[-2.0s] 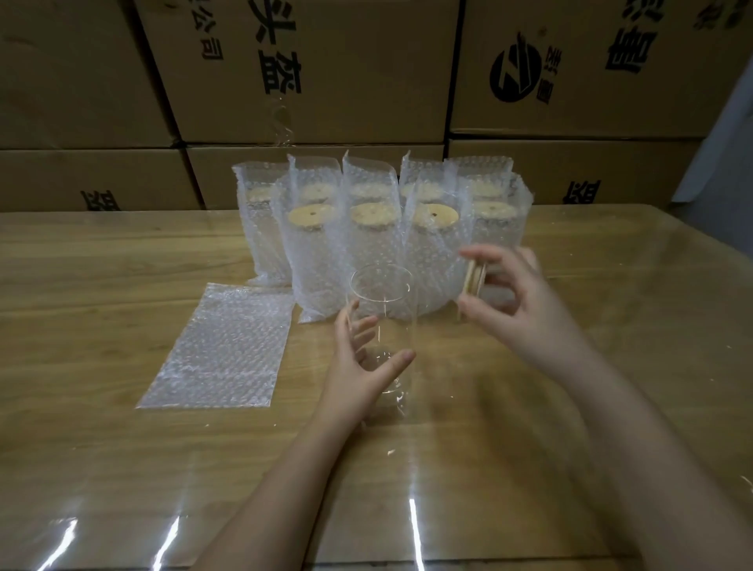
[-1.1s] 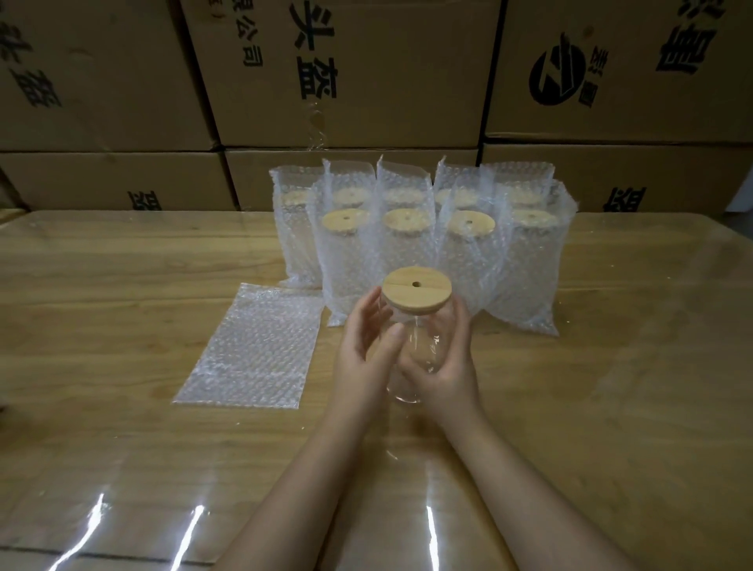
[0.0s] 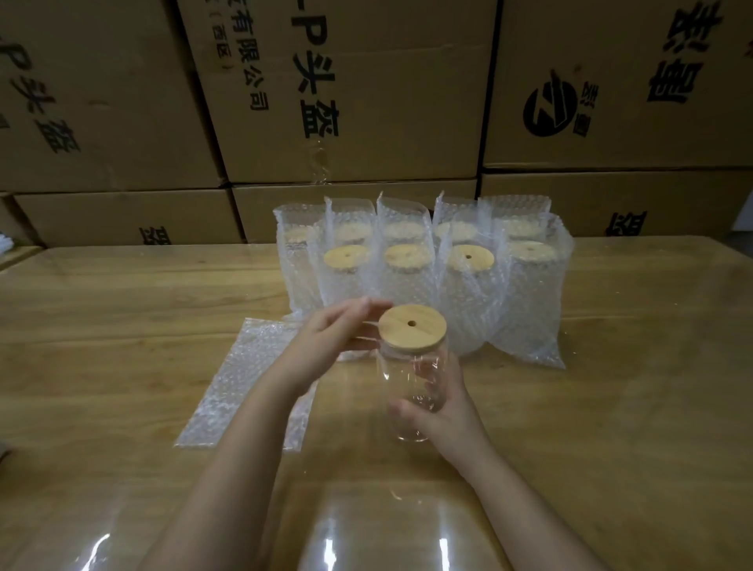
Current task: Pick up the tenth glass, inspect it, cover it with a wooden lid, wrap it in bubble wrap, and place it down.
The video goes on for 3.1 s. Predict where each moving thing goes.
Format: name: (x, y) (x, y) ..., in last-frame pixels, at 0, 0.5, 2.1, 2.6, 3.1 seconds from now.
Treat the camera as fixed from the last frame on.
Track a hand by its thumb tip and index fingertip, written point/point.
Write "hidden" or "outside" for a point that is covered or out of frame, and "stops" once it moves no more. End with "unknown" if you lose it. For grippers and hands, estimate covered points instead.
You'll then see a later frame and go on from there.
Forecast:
bubble wrap pouch: (245, 379) (246, 382) (331, 300) (349, 241) (353, 299)
left hand: (375, 301)/(395, 309) (325, 347)/(300, 353) (266, 274)/(269, 257) unknown
right hand: (384, 407)/(418, 339) (383, 409)/(414, 352) (397, 285)/(383, 292) (474, 244)/(470, 255) (471, 258)/(470, 235)

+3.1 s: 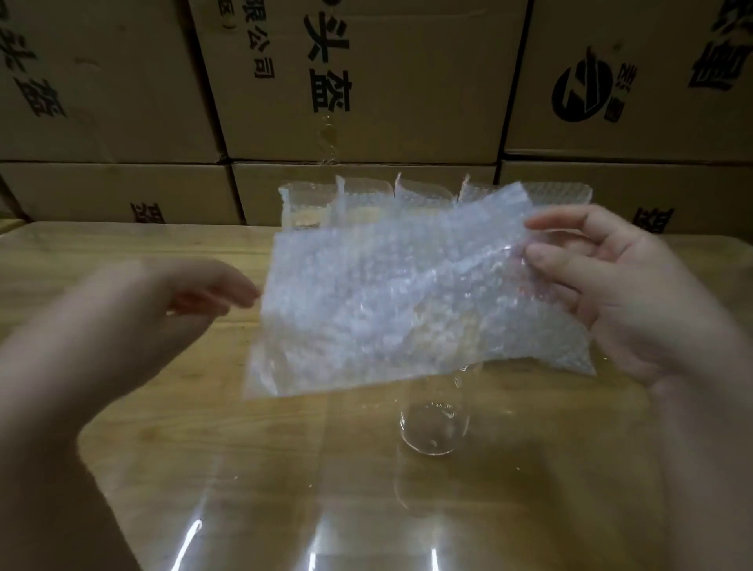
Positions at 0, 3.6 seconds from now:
bubble wrap pouch: (406, 300) (466, 230)
left hand: (234, 323)/(259, 306) (446, 249)/(459, 185)
right hand: (528, 250)/(527, 221) (425, 305)/(391, 314)

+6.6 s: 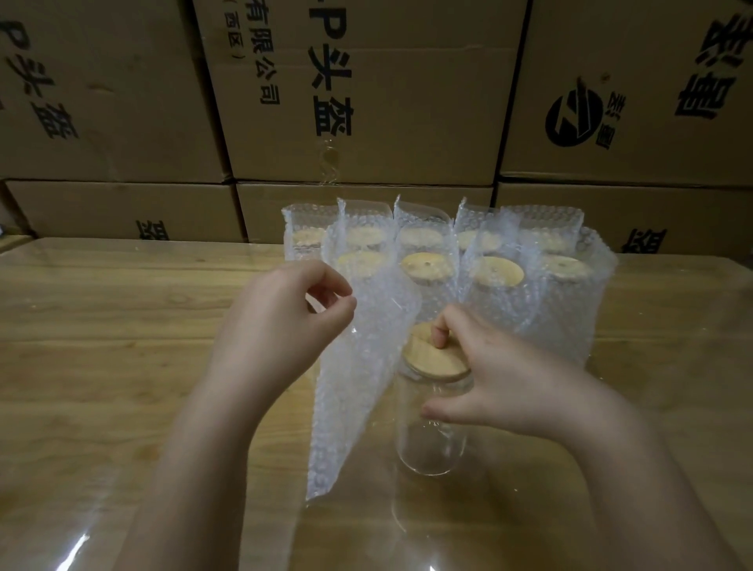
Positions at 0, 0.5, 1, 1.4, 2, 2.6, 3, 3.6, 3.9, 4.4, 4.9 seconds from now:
clear drinking glass: (433, 414) (536, 210) (443, 288) (418, 333) (427, 395) (427, 418) (408, 397) (423, 403) stops
round wooden lid: (437, 352) (660, 202) (540, 248) (468, 286) (444, 337) (443, 351) (405, 336) (424, 341) (423, 340) (424, 340) (428, 334)
bubble wrap pouch: (356, 371) (365, 375) (344, 388) (371, 381) (419, 410) (425, 424) (410, 375) (423, 385) (420, 385) (421, 382) (420, 370)
left hand: (354, 294)/(357, 295) (369, 305)/(361, 250) (345, 281)/(351, 242) (383, 279)/(395, 250) (408, 305)/(419, 284) (462, 402)/(446, 365) (387, 331)/(375, 338) (388, 342)/(391, 344) (386, 359)/(389, 361) (382, 344)/(386, 344) (350, 310)/(354, 312)
right hand: (409, 414)/(434, 354) (573, 205)/(670, 178) (493, 275)/(541, 234) (422, 350)/(464, 281) (416, 387)/(444, 335) (450, 313)/(440, 318) (502, 261)/(460, 288) (420, 328)/(413, 319) (405, 364)/(414, 335) (501, 292)/(449, 282) (494, 308)/(490, 316)

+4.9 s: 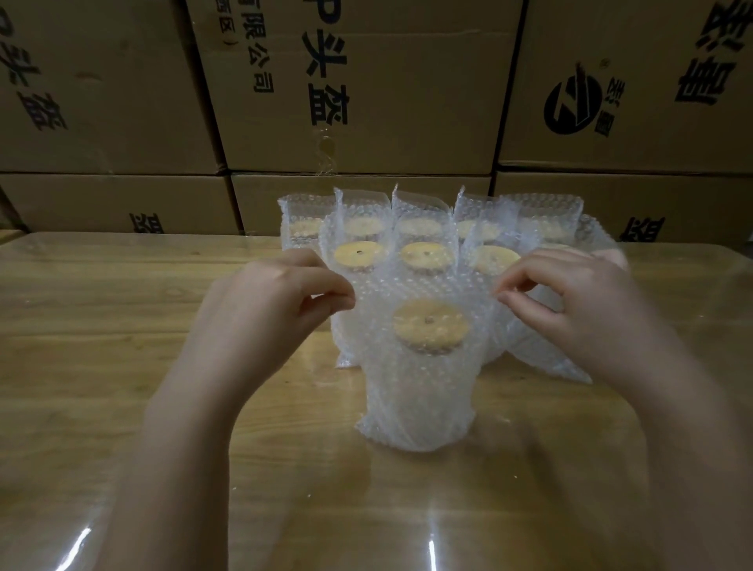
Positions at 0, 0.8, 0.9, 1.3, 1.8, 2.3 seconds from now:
clear drinking glass: (424, 386) (433, 388) (430, 389) (432, 385) (288, 354) (294, 313)
round wooden lid: (429, 323) (437, 326) (436, 327) (433, 324) (241, 303) (285, 264)
bubble wrap pouch: (421, 359) (434, 361) (431, 361) (434, 361) (277, 337) (289, 297)
left hand: (350, 299)/(354, 301) (375, 370)/(375, 297) (398, 403)/(377, 325) (465, 433)/(405, 349) (300, 368)/(284, 338) (321, 317)/(259, 286)
right hand: (495, 296)/(491, 304) (528, 286)/(518, 285) (521, 295)/(498, 303) (471, 384)/(453, 383) (491, 377)/(471, 386) (487, 376)/(466, 389)

